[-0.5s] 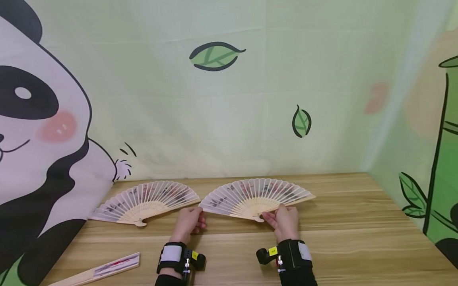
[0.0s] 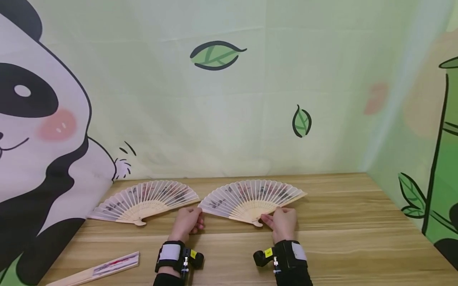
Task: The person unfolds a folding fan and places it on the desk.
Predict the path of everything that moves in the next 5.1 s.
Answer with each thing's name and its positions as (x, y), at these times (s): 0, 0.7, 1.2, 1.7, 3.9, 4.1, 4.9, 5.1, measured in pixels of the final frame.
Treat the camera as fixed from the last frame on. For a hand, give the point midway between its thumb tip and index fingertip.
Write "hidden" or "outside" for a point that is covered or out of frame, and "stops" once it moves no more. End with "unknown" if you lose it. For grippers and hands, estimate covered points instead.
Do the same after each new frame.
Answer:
white folding fan with red blossoms: (95, 271) (95, 271) (95, 271) (95, 271) hidden (113, 259) (164, 220) (177, 210)
left hand: (202, 208) (198, 205) (199, 200) (185, 208) unknown
right hand: (271, 203) (274, 201) (264, 199) (221, 202) (134, 262) (136, 264) (169, 233) (178, 221)

